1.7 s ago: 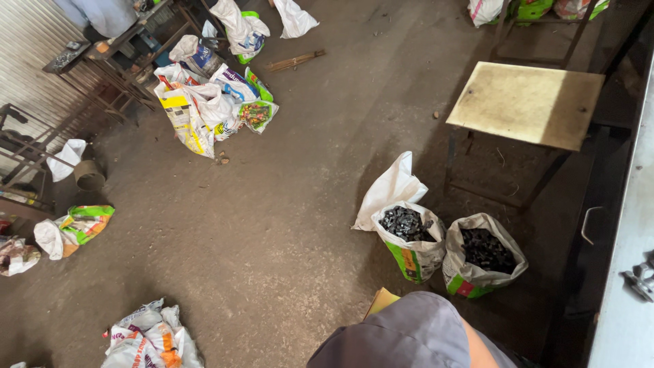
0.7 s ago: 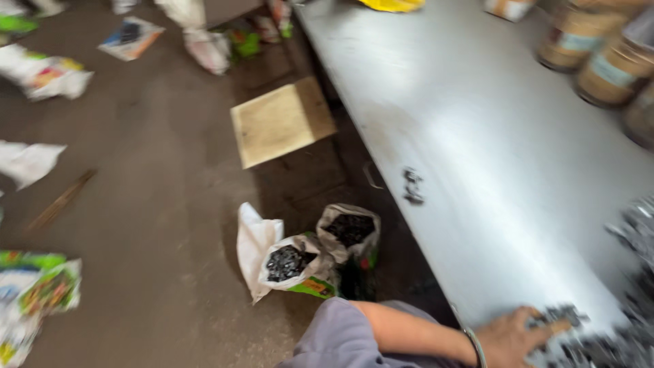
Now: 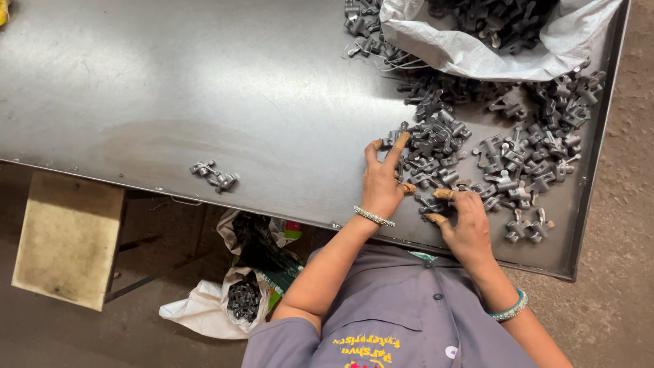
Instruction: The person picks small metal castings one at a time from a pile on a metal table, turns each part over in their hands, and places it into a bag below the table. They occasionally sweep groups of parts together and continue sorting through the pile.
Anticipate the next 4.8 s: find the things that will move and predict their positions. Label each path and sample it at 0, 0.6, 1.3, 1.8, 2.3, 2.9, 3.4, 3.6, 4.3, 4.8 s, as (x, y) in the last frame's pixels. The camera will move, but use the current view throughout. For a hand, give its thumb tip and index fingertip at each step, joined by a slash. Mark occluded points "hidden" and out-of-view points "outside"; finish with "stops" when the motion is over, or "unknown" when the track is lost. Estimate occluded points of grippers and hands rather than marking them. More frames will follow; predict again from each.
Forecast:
small metal casting: (430, 202) (430, 209) (425, 186) (416, 186) hidden hidden hidden hidden hidden hidden
small metal casting: hidden hidden (460, 197) (451, 189) (438, 184) (510, 50) hidden hidden hidden hidden
small metal casting: hidden hidden hidden hidden hidden hidden (446, 161) (446, 178) (424, 182) (417, 183)
left hand: (409, 189)/(404, 134) (420, 196)/(425, 188) (434, 157)/(429, 152) (417, 147)/(418, 135) (422, 189)/(422, 170) (413, 187)/(412, 169) (431, 190)/(421, 160) (431, 185)/(428, 172) (419, 161)/(420, 149) (396, 153)/(394, 134)
right hand: (434, 216)/(446, 194) (437, 217)/(452, 201) (445, 200)/(457, 183) (437, 193)/(450, 179) (458, 192)/(455, 173) (463, 130)/(481, 107) (447, 171)/(456, 148) (454, 180)/(455, 167) (445, 191)/(450, 177) (442, 171)/(457, 156)

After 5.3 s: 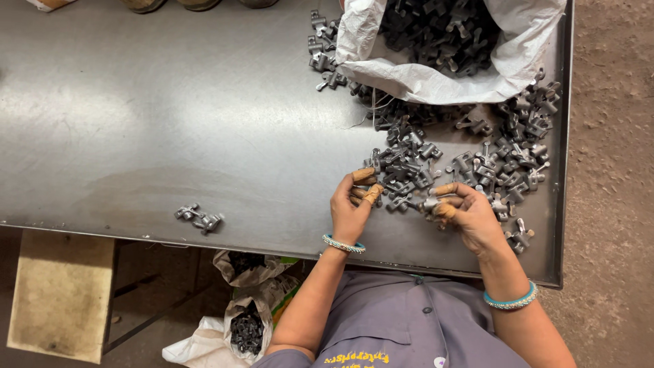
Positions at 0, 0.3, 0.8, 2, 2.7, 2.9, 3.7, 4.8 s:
small metal casting: (433, 208) (472, 170) hidden hidden hidden hidden hidden hidden
small metal casting: hidden hidden hidden (410, 174) (421, 199) (412, 205) (406, 206) (406, 206)
left hand: (378, 189)/(371, 171) (385, 195)/(378, 176) (393, 198)/(386, 178) (385, 198)/(379, 181) (404, 203)/(402, 189) (401, 212)/(396, 196) (397, 218)/(399, 184) (404, 217)/(402, 184)
right hand: (438, 207)/(434, 195) (440, 193)/(449, 171) (429, 200)/(434, 179) (406, 182)/(411, 162) (432, 202)/(427, 197) (427, 208)/(428, 201) (430, 179)/(437, 168) (427, 158)/(434, 135)

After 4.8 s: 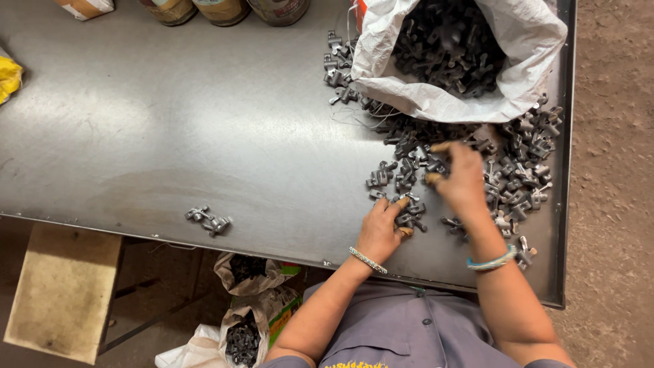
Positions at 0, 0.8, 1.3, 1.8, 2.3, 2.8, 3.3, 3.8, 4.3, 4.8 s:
small metal casting: hidden (409, 220) (231, 280) hidden hidden hidden hidden hidden hidden hidden
small metal casting: hidden hidden (424, 223) (424, 223) (424, 223) (424, 223) (430, 224) (428, 219) (443, 202) hidden
left hand: (408, 231)/(407, 198) (407, 231)/(400, 217) (232, 280)/(222, 280) (187, 279)/(174, 291) (175, 216)/(164, 220) (381, 217)/(364, 165) (394, 226)/(382, 179) (412, 228)/(414, 220) (401, 224)/(395, 218) (381, 209)/(372, 191)
right hand: (432, 173)/(440, 152) (424, 224)/(421, 212) (444, 207)/(444, 190) (451, 213)/(450, 192) (470, 205)/(459, 199) (443, 198)/(453, 175) (441, 233)/(449, 211) (445, 220)/(445, 213) (445, 194)/(453, 179) (405, 194)/(416, 183)

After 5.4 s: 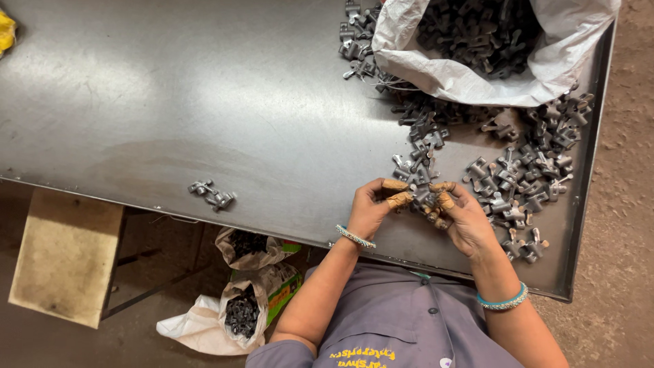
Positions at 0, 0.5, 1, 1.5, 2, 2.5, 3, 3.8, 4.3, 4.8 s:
small metal casting: (422, 196) (414, 206) (472, 71) hidden hidden hidden hidden hidden hidden hidden
small metal casting: hidden hidden hidden (438, 183) (434, 196) (449, 153) hidden hidden hidden hidden
small metal casting: hidden hidden (406, 197) (404, 196) (412, 208) (412, 208) (412, 208) (210, 276) hidden hidden
small metal casting: hidden hidden hidden (402, 171) (402, 171) (402, 171) (405, 183) (411, 204) (423, 204) (489, 65)
left hand: (404, 198)/(405, 187) (399, 192)/(403, 195) (390, 187)/(390, 181) (406, 207)/(402, 177) (415, 201)/(416, 182) (388, 200)/(383, 191) (390, 193)/(382, 174) (212, 265)/(203, 265) (179, 213)/(166, 218) (342, 69)/(338, 53)
right hand: (443, 196)/(437, 191) (431, 204)/(431, 204) (439, 167)/(457, 146) (453, 199)/(459, 186) (458, 199)/(457, 183) (448, 167)/(454, 152) (413, 188)/(422, 175) (415, 212)/(422, 191) (435, 206)/(437, 195) (460, 141)/(468, 131)

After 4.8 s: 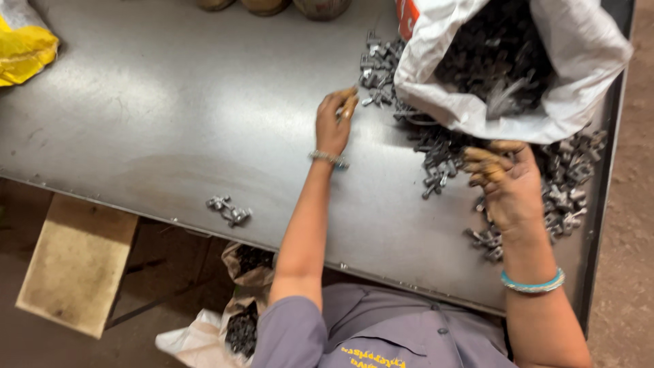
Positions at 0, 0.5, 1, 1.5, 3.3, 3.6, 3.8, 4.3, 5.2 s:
small metal casting: (434, 183) (423, 195) (434, 242) (430, 241) hidden hidden hidden hidden hidden
bunch of metal castings: (378, 68) (389, 58) (379, 110) (385, 154) hidden hidden hidden hidden hidden
small metal casting: hidden hidden hidden hidden hidden hidden (472, 214) (445, 221) (314, 241)
left hand: (360, 96)/(356, 81) (419, 40)/(410, 26) (405, 93)/(401, 73) (397, 152)/(383, 137) (417, 168)/(410, 150) (441, 198)/(428, 161) (429, 216)/(415, 182) (425, 227)/(430, 208) (312, 245)/(309, 237)
right hand: (473, 169)/(481, 160) (421, 206)/(428, 193) (426, 243)/(437, 230) (431, 253)/(436, 231) unknown

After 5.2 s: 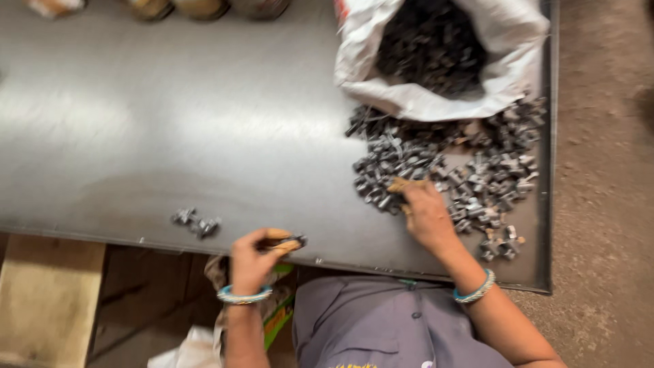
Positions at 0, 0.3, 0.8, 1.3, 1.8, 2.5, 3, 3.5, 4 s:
small metal casting: (291, 241) (211, 302) hidden hidden hidden hidden hidden hidden hidden
small metal casting: hidden (416, 216) (412, 225) (426, 222) (421, 192) hidden hidden hidden hidden
small metal casting: hidden hidden hidden hidden hidden (410, 214) (419, 211) (387, 237) (212, 305)
left hand: (290, 246)/(286, 238) (206, 294)/(203, 288) (182, 282)/(175, 288) (129, 240)/(125, 240) (353, 216)/(340, 179) (377, 222)/(376, 193) (408, 223)/(403, 207) (371, 234)/(370, 226) (205, 296)/(203, 292)
right hand: (404, 208)/(400, 185) (412, 230)/(421, 201) (419, 236)/(420, 214) (441, 221)/(434, 214) (433, 197)/(436, 170) (418, 217)/(425, 198) (443, 212)/(442, 200) (412, 240)/(416, 228) (416, 224)/(426, 209)

